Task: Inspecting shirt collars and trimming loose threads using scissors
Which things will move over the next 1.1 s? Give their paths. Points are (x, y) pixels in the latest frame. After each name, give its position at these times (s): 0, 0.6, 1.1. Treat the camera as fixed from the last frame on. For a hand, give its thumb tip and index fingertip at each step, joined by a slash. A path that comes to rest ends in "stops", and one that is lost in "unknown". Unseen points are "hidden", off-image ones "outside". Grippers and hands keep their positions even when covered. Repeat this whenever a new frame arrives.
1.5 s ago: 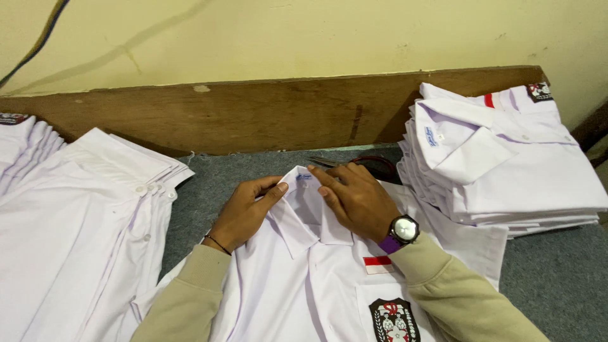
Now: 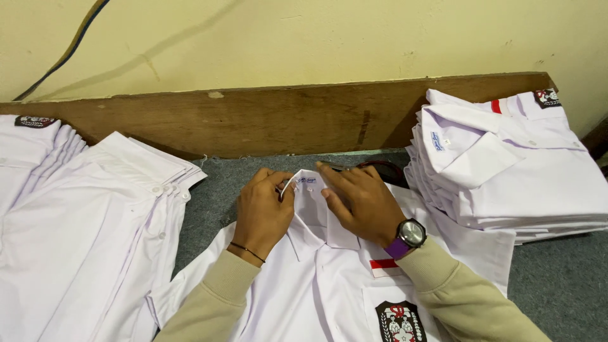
left hand: (291, 186)/(293, 179) (301, 181)/(302, 178) (303, 183)/(304, 179)
right hand: (325, 193)/(318, 173) (334, 181)/(322, 176) (333, 180)/(337, 182)

